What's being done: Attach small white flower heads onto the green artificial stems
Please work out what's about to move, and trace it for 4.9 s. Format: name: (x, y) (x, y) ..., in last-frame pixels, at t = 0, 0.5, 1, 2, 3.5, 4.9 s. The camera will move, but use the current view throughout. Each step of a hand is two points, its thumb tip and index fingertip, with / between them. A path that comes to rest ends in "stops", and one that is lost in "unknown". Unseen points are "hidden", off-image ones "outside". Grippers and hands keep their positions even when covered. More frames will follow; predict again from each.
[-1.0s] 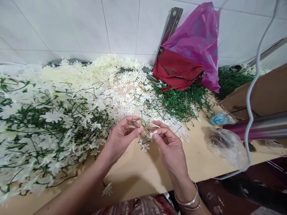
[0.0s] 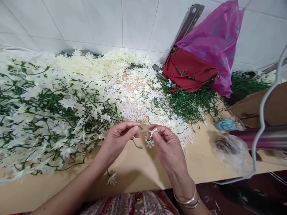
thin curved green stem: (133, 140) (137, 143) (137, 143) (138, 142) (132, 153) (132, 153)
small white flower head: (152, 133) (148, 135) (149, 134) (143, 133) (153, 125) hidden
left hand: (139, 128)/(141, 129) (143, 131)/(142, 135) (144, 133)/(144, 135) (142, 133)/(143, 135) (138, 145)/(141, 146) (142, 130)/(144, 129)
right hand: (152, 132)/(154, 133) (148, 133)/(149, 135) (149, 133)/(149, 135) (144, 133)/(145, 134) (156, 124)/(155, 125) (154, 123)/(154, 124)

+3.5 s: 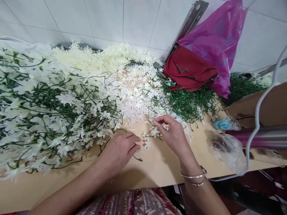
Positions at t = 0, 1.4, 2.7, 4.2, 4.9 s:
left hand: (138, 143)/(141, 144) (141, 129)/(144, 127) (139, 115)/(138, 116) (144, 118)/(144, 119) (145, 122)/(144, 122)
right hand: (156, 123)/(155, 123) (154, 121)/(154, 122) (149, 122)/(145, 125) (145, 120)/(146, 122) (148, 121)/(150, 119)

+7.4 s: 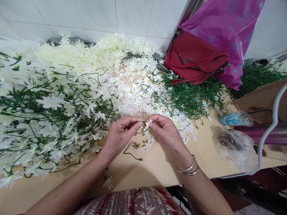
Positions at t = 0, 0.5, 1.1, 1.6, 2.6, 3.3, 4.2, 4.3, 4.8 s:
small white flower head: (148, 125) (145, 126) (144, 125) (146, 119) (152, 113) (140, 118) (142, 120) (142, 121) (150, 120)
thin green stem: (140, 128) (140, 132) (140, 133) (142, 127) (157, 131) (143, 123) (152, 131) (153, 131) (158, 135)
left hand: (141, 124)/(144, 122) (141, 125)/(142, 128) (141, 125)/(142, 129) (139, 120)/(140, 119) (126, 112)/(128, 107) (135, 116)/(138, 113) (140, 125)/(143, 121) (137, 123)/(140, 123) (138, 124)/(142, 124)
right hand: (147, 124)/(148, 123) (145, 125)/(146, 125) (142, 125)/(146, 127) (147, 120)/(149, 117) (155, 113)/(154, 111) (143, 121)/(146, 124) (142, 124)/(139, 125) (145, 124)/(143, 121) (152, 122)/(150, 123)

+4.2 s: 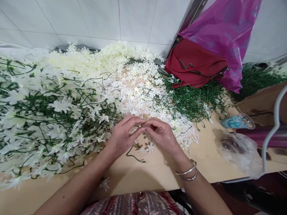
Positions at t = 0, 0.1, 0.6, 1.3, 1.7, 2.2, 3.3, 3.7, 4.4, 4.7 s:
small white flower head: (144, 123) (144, 123) (152, 123) (148, 125) (144, 121) (147, 122) (147, 119) stops
thin green stem: (155, 133) (156, 134) (160, 137) (148, 131) (138, 134) (140, 134) hidden hidden hidden hidden
left hand: (143, 128)/(146, 124) (139, 126)/(143, 126) (141, 126)/(144, 127) (146, 127)/(146, 125) (143, 122)/(143, 123) (143, 124)/(145, 124) (144, 122)/(144, 121) (143, 123)/(145, 123) (146, 123)/(145, 122) (146, 121)/(145, 120)
right hand: (145, 127)/(142, 128) (147, 126)/(145, 124) (154, 124)/(152, 125) (150, 125)/(151, 123) (147, 126)/(146, 123) (146, 125)/(145, 118) (148, 121)/(148, 114) (147, 123)/(146, 114) (150, 121)/(150, 120) (148, 121)/(149, 113)

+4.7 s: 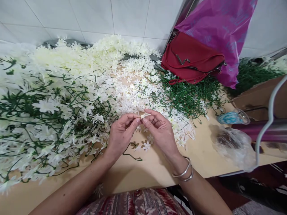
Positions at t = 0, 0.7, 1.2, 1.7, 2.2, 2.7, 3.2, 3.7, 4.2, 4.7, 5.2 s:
small white flower head: (143, 116) (142, 118) (143, 116) (143, 117) (144, 119) (149, 117) (141, 125) (146, 122) (143, 123) (148, 125) (147, 126)
thin green stem: hidden hidden hidden hidden hidden (155, 132) (134, 129) (141, 129) (139, 130) (137, 132) (140, 135)
left hand: (142, 120)/(140, 119) (143, 119)/(140, 120) (144, 120)/(142, 118) (143, 120)/(141, 118) (143, 124)/(144, 121) (132, 115)/(133, 115) (131, 117)/(135, 117) (140, 123)/(144, 119) (145, 126)/(144, 119) (141, 121)/(140, 123) (143, 127)/(143, 127)
right hand: (143, 119)/(144, 111) (143, 120)/(144, 120) (144, 120)/(147, 118) (144, 120)/(146, 117) (144, 121)/(148, 113) (151, 114)/(153, 115) (140, 123)/(142, 124) (148, 122)/(149, 123) (147, 125)/(145, 124) (149, 121)/(149, 122) (147, 124)/(149, 126)

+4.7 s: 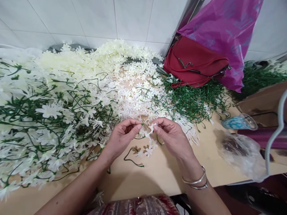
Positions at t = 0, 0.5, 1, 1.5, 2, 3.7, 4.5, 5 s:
small white flower head: (150, 130) (149, 131) (147, 132) (144, 131) (146, 131) hidden hidden hidden
green stem with white blossom: hidden hidden hidden hidden hidden (132, 132) (140, 131) (141, 132)
left hand: (143, 125)/(142, 127) (145, 131)/(146, 132) (144, 130)/(143, 131) (141, 129)/(140, 133) (143, 130)/(143, 131) (117, 125)/(116, 110) (135, 129)/(136, 125) (134, 131)/(136, 131)
right hand: (152, 126)/(152, 127) (149, 129)/(151, 131) (147, 129)/(150, 131) (142, 129)/(146, 131) (145, 129)/(147, 127) (151, 123)/(147, 120) (154, 120)/(155, 120) (154, 121)/(155, 119)

